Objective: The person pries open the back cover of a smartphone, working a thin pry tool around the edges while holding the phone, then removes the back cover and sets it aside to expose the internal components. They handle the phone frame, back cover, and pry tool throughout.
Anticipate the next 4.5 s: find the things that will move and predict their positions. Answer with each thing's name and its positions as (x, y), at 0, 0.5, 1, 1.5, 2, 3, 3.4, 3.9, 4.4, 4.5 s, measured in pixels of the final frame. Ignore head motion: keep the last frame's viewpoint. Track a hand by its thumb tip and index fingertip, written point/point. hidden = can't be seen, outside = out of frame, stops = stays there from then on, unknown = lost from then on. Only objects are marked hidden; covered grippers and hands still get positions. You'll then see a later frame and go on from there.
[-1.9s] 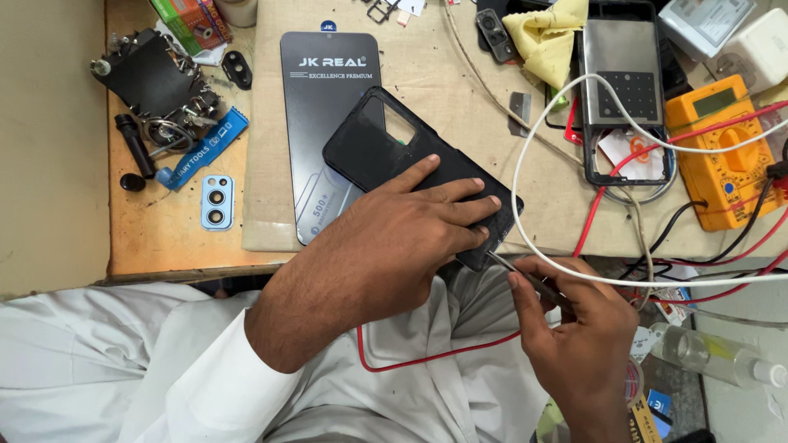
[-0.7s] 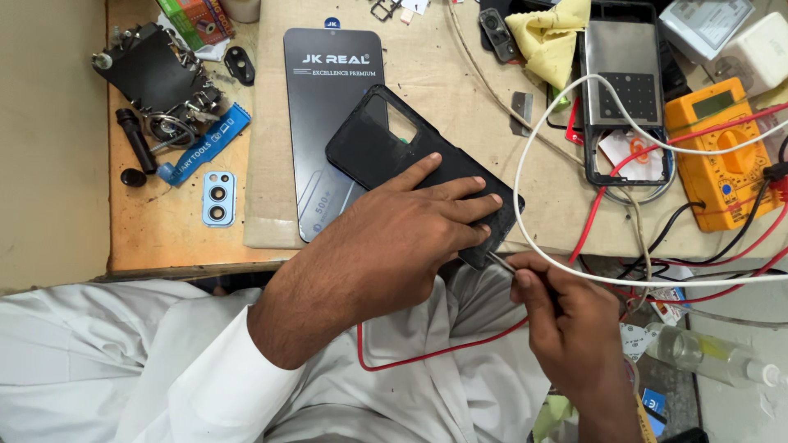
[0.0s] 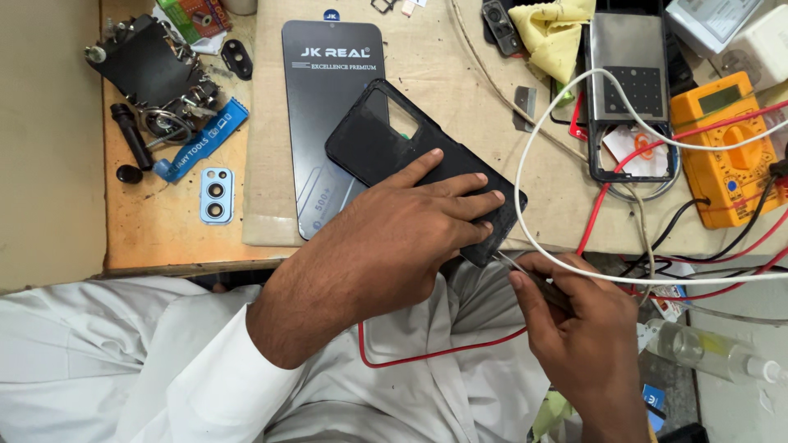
metal tweezers (pry tool): (537, 282) (527, 287) (532, 273) (538, 272) (536, 273) (530, 281) (530, 279) (530, 276) (520, 281) (521, 285)
left hand: (429, 252)/(480, 239) (428, 251)/(481, 238) (427, 252)/(480, 237) (430, 252)/(479, 237) (429, 254)/(479, 234) (434, 251)/(478, 238) (434, 250)/(480, 237) (439, 248)/(480, 236) (452, 251)/(482, 236) (442, 249)/(479, 237)
right hand: (515, 276)/(525, 264) (498, 280)/(518, 261) (512, 272)/(526, 255) (524, 269)/(528, 253) (518, 269)/(528, 258) (517, 274)/(519, 259) (508, 276)/(518, 255) (513, 268)/(516, 256) (513, 275)/(510, 265) (506, 283)/(508, 270)

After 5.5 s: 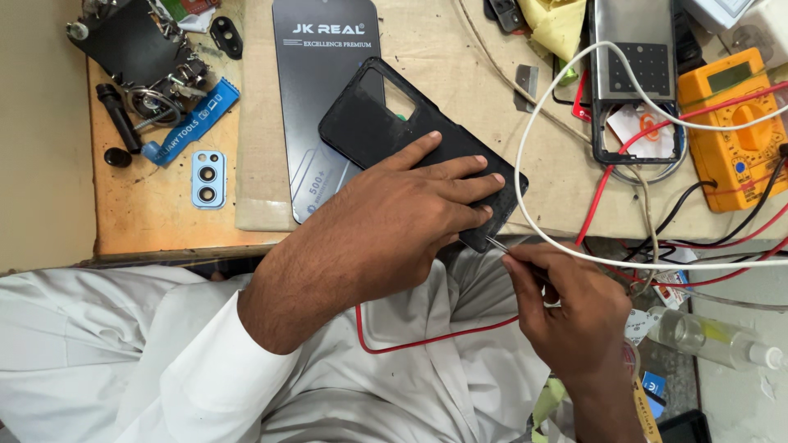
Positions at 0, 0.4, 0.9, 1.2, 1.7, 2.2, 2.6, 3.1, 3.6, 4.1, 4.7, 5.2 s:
black phone back cover: (422, 153) (422, 152) (423, 153) (423, 153) (425, 153) (477, 130) (472, 132) (465, 136) (467, 134) stops
metal tweezers (pry tool): (528, 266) (524, 268) (524, 274) (524, 270) (525, 274) (538, 253) (542, 258) (527, 264) (526, 269) (546, 254) (537, 259) (551, 247)
left hand: (436, 235)/(481, 221) (450, 237)/(481, 220) (436, 237)/(480, 219) (440, 240)/(476, 223) (439, 238)/(478, 221) (461, 214)/(516, 207) (467, 222)/(540, 142) (460, 231)/(491, 92) (464, 231)/(493, 72) (470, 229)/(493, 73) stops
right hand: (508, 259)/(519, 253) (514, 260)/(513, 248) (504, 272)/(510, 249) (513, 268)/(509, 247) (506, 275)/(507, 251) (519, 254)/(521, 231) (520, 263)/(524, 240) (503, 269)/(508, 257) (497, 268)/(506, 253) (524, 263)/(529, 247) (514, 263)/(520, 246) (524, 249)/(529, 239)

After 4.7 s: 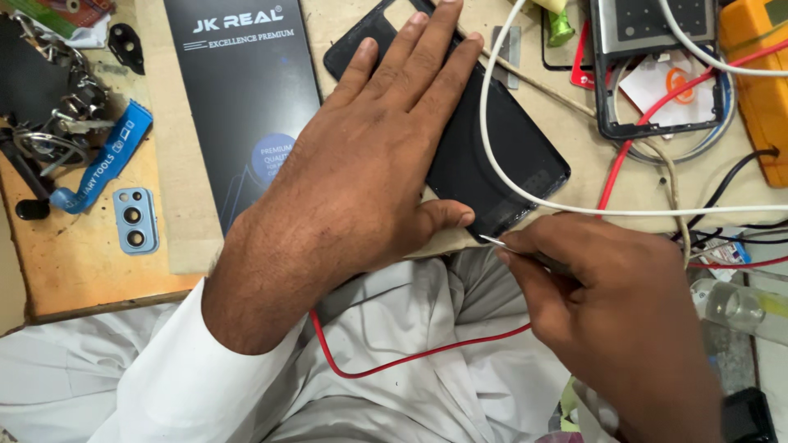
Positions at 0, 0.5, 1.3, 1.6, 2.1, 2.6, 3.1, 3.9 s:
metal tweezers (pry tool): (542, 258) (558, 243) (553, 245) (543, 253) (551, 250) (548, 254) (545, 256) (547, 263)
right hand: (514, 264)/(520, 244) (525, 247)/(532, 234) (530, 258)/(526, 237) (516, 258)/(514, 238) (539, 260)/(524, 233) (538, 259)/(525, 234) (534, 256)/(543, 232) (531, 254)/(529, 244)

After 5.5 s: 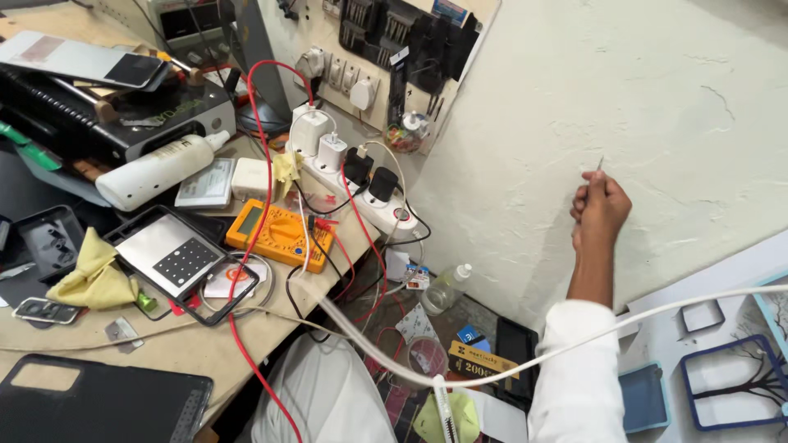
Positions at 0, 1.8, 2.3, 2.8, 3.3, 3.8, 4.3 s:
metal tweezers (pry tool): (595, 181) (617, 171) (621, 153) (489, 312) outside outside (49, 403)
right hand: (596, 166)/(581, 175) (642, 141)/(619, 145) (639, 139)/(607, 158) (387, 310)/(392, 313) outside outside (32, 423)/(36, 410)

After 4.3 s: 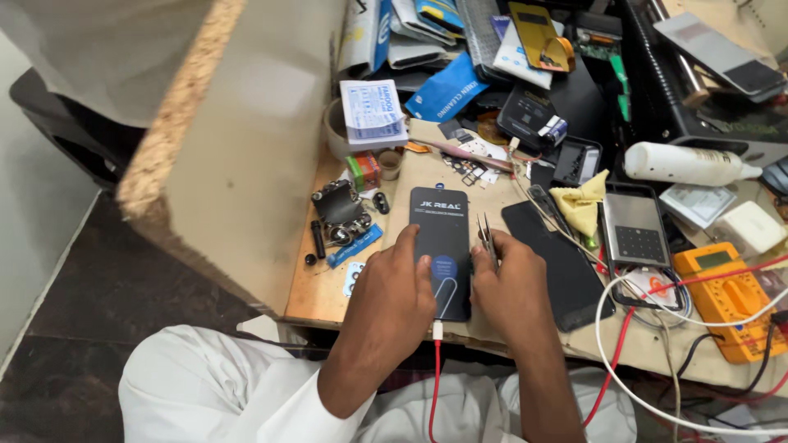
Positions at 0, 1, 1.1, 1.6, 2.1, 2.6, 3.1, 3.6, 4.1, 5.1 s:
metal tweezers (pry tool): (489, 247) (495, 265) (498, 271) (488, 278) (456, 350) (435, 376) (490, 355) (498, 358) stops
smartphone with JK REAL screen film: (440, 253) (430, 260) (428, 267) (435, 284) (399, 316) (373, 342) (424, 335) (432, 345) stops
left hand: (424, 263)/(410, 231) (431, 250)/(445, 237) (426, 254)/(442, 241) (426, 276)/(444, 255) (375, 304)/(405, 284) (346, 286)/(375, 339) (425, 323)/(433, 313) (442, 334)/(449, 317) (450, 345)/(454, 322) (450, 342)/(451, 326)
right hand: (479, 249)/(478, 244) (474, 254)/(462, 247) (477, 263)/(462, 259) (466, 295)/(463, 288) (415, 378)/(426, 337) (404, 393)/(409, 359) (472, 372)/(454, 358) (479, 374)/(472, 373) (491, 388)/(479, 389) (489, 390)/(479, 389)

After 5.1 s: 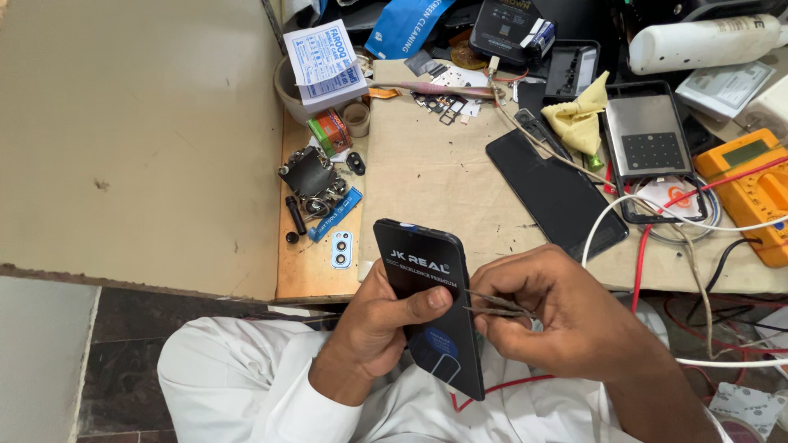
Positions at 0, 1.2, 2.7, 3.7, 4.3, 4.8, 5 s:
right hand: (495, 336)/(484, 337) (494, 330)/(489, 328) (485, 340)/(481, 340) (495, 349)/(506, 345) (499, 346)/(507, 342) (497, 344)/(501, 342) (497, 342)/(499, 340)

